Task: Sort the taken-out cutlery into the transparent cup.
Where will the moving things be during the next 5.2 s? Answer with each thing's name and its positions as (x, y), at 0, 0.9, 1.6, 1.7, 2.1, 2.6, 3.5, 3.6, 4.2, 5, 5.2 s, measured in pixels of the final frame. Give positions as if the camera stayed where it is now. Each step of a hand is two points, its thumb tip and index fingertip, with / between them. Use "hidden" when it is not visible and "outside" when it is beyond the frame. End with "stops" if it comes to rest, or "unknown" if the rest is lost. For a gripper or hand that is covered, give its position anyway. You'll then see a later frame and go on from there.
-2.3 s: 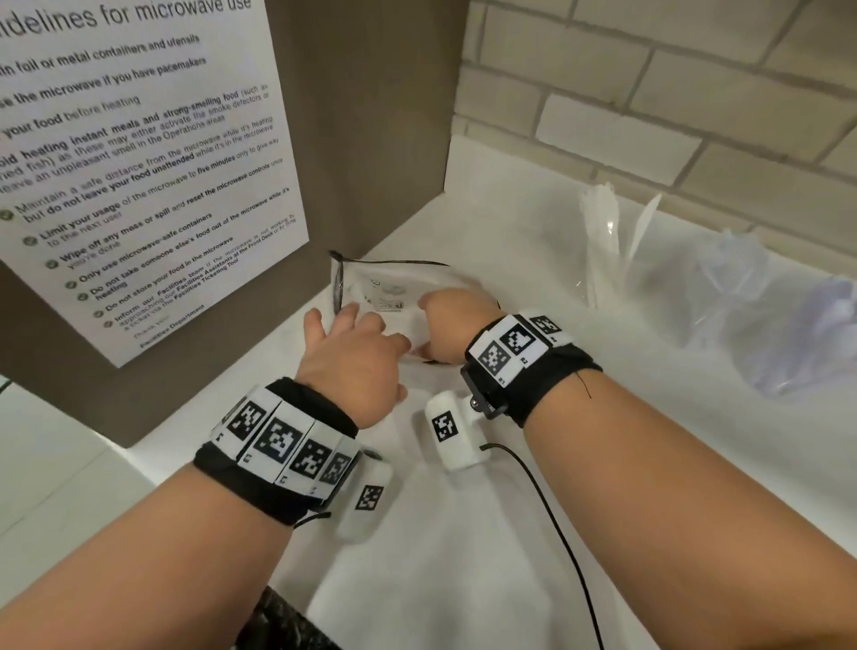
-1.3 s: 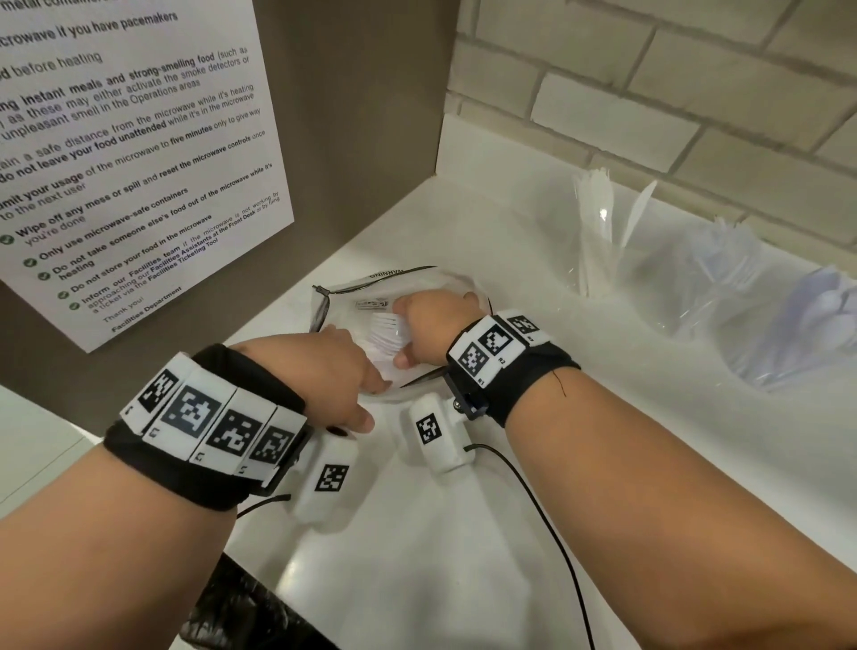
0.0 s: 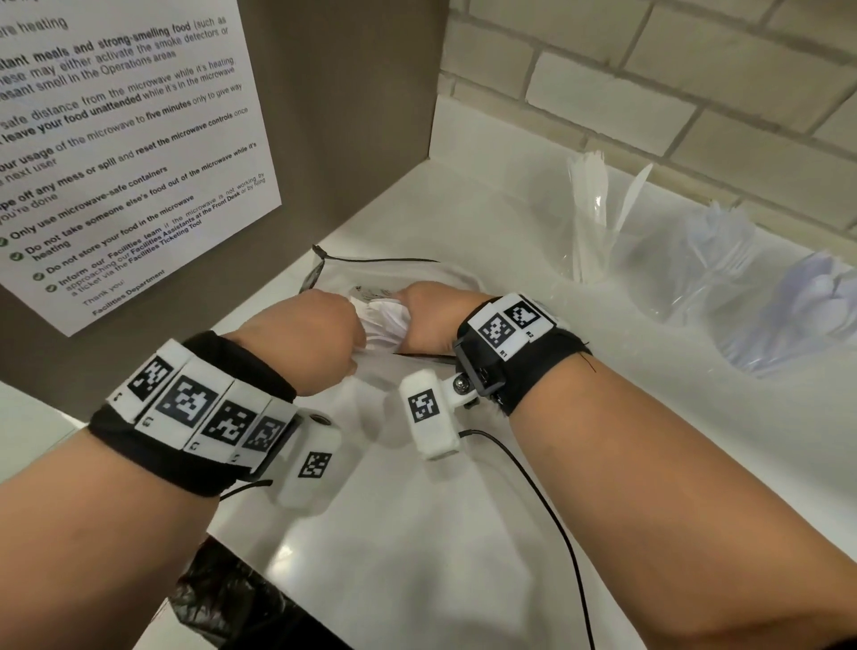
translucent zip bag: (388, 298) (376, 304) (367, 290) (364, 284) (343, 265) stops
bunch of plastic cutlery with forks: (382, 322) (366, 325) (410, 214) (424, 185) (548, 142) (607, 116) (585, 273) (579, 280) (550, 232) (553, 297) (558, 300)
left hand: (353, 356)/(347, 348) (320, 356)/(352, 352) (386, 360)/(382, 340) (373, 340)/(366, 333) (354, 327)/(319, 313) (454, 245)/(514, 290) (641, 248)/(629, 272) (663, 323)/(651, 293) (616, 247)/(611, 301) (601, 308)/(583, 334) (601, 313)/(569, 340)
right hand: (394, 356)/(393, 333) (404, 343)/(392, 329) (382, 264)/(389, 238) (395, 224)/(401, 209) (497, 148)/(518, 136) (526, 123)/(560, 107) (532, 345)/(520, 323) (526, 362)/(490, 321) (493, 355)/(491, 320) (618, 219)/(602, 227) (643, 191)/(622, 209)

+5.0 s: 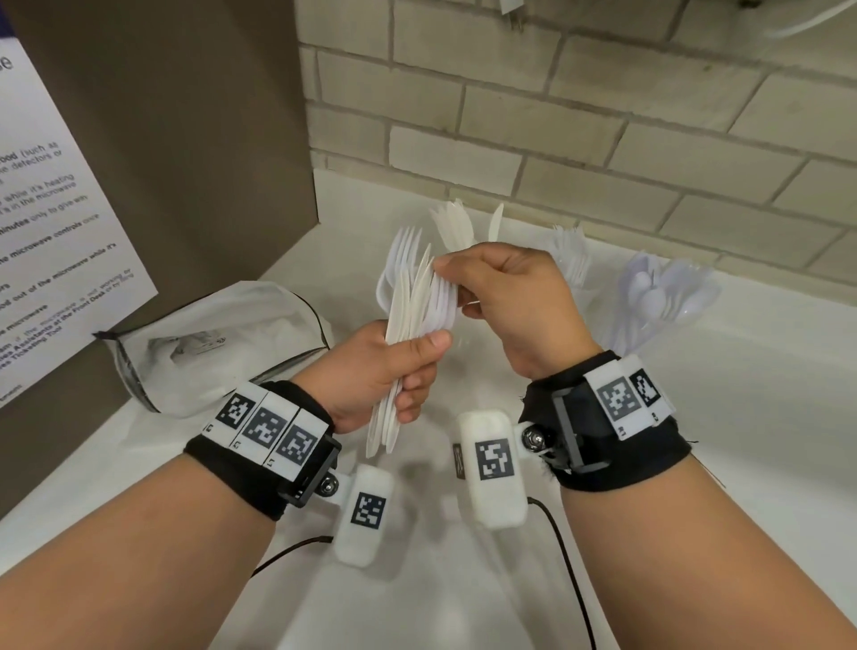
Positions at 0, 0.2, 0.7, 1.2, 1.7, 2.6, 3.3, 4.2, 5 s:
bunch of plastic cutlery with forks: (408, 335) (414, 337) (424, 341) (417, 339) (426, 322) (423, 324) (391, 324) (406, 319) (409, 308)
bunch of white plastic knives: hidden hidden (577, 197) (508, 275) (487, 252) (500, 255) (495, 268) (491, 273) (522, 242)
left hand: (450, 337)/(440, 362) (450, 341)/(432, 369) (461, 368)/(442, 388) (456, 358)/(452, 382) (456, 356)/(430, 383) (455, 345)/(455, 356) (426, 281)/(411, 321) (426, 306)/(434, 297) (432, 307)/(430, 317)
right hand: (445, 261)/(436, 270) (457, 237)/(448, 253) (595, 160)/(560, 180) (451, 268)/(456, 271) (459, 260)/(457, 247) (482, 245)/(470, 243) (459, 248)/(466, 271) (434, 285)/(450, 298) (507, 229)/(504, 231)

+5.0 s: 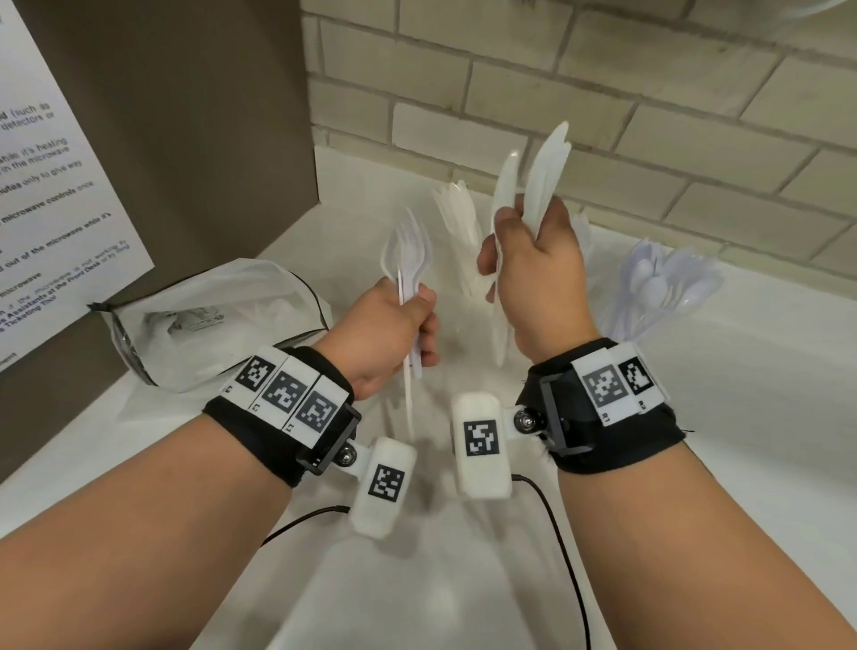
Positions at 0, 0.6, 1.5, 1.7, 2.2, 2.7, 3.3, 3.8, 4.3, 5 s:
bunch of plastic cutlery with forks: (408, 288) (427, 304) (393, 282) (392, 284) (406, 288) (460, 290) (506, 310) (573, 287) (637, 188) (587, 241)
bunch of white plastic knives: (525, 221) (463, 251) (554, 81) (525, 131) (468, 223) stops
left hand: (432, 287)/(430, 297) (463, 309)/(440, 286) (401, 283)/(419, 287) (400, 286)/(417, 290) (414, 288)/(430, 293) (464, 300)/(476, 304) (508, 321)/(528, 356) (532, 331)/(527, 358) (462, 351)/(466, 351) (448, 347)/(436, 333)
right hand: (511, 209)/(507, 211) (426, 277)/(437, 293) (511, 100)/(522, 78) (484, 139)/(497, 135) (501, 160)/(494, 161) (456, 274)/(477, 224) (511, 313)/(514, 241) (572, 267)/(576, 242) (650, 208)/(628, 168) (563, 190)/(578, 166)

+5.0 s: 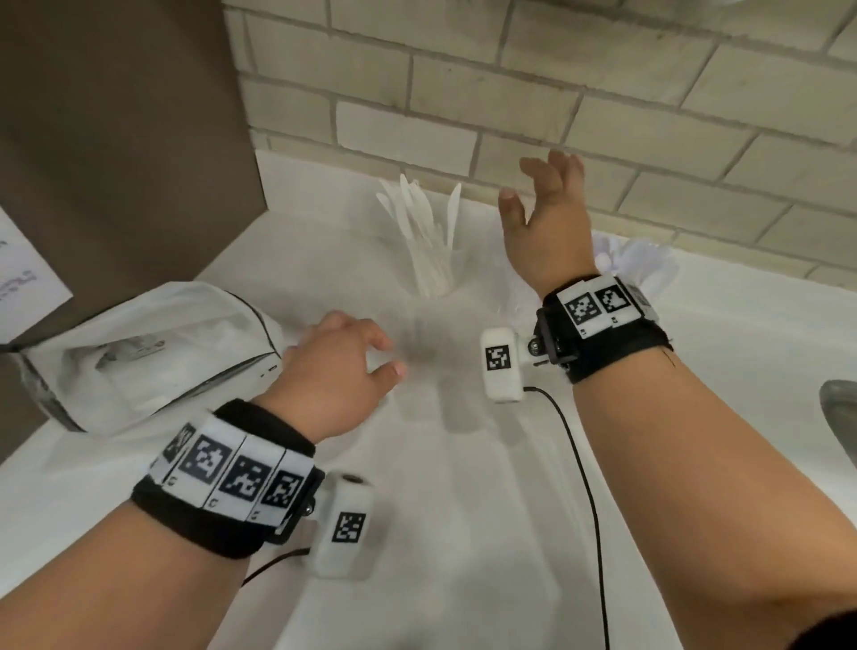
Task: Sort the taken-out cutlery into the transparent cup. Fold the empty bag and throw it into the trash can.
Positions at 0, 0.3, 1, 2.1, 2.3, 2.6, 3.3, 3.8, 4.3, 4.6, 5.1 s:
translucent zip bag: (150, 355) (150, 355) (360, 319) (455, 303) (462, 315) (453, 321) (483, 437) (460, 336) (484, 385) (450, 392) (435, 342)
bunch of plastic cutlery with forks: (543, 239) (528, 258) stops
left hand: (406, 360)/(393, 345) (298, 339)/(285, 295) (212, 217)/(223, 229) (357, 297)/(363, 294) (339, 295)/(352, 298) (349, 310)/(346, 284) (363, 443)/(407, 439) (441, 360)/(429, 355) (441, 345)/(418, 299) (464, 394)/(396, 272) (459, 356)/(438, 358)
right hand: (513, 188)/(527, 162) (354, 299)/(343, 262) (467, 304)/(462, 305) (582, 383)/(596, 337) (626, 378)/(628, 361) (574, 411)/(583, 356) (580, 394)/(587, 358) (592, 351)/(624, 297) (509, 397)/(512, 363) (453, 403)/(450, 408) (477, 396)/(510, 336)

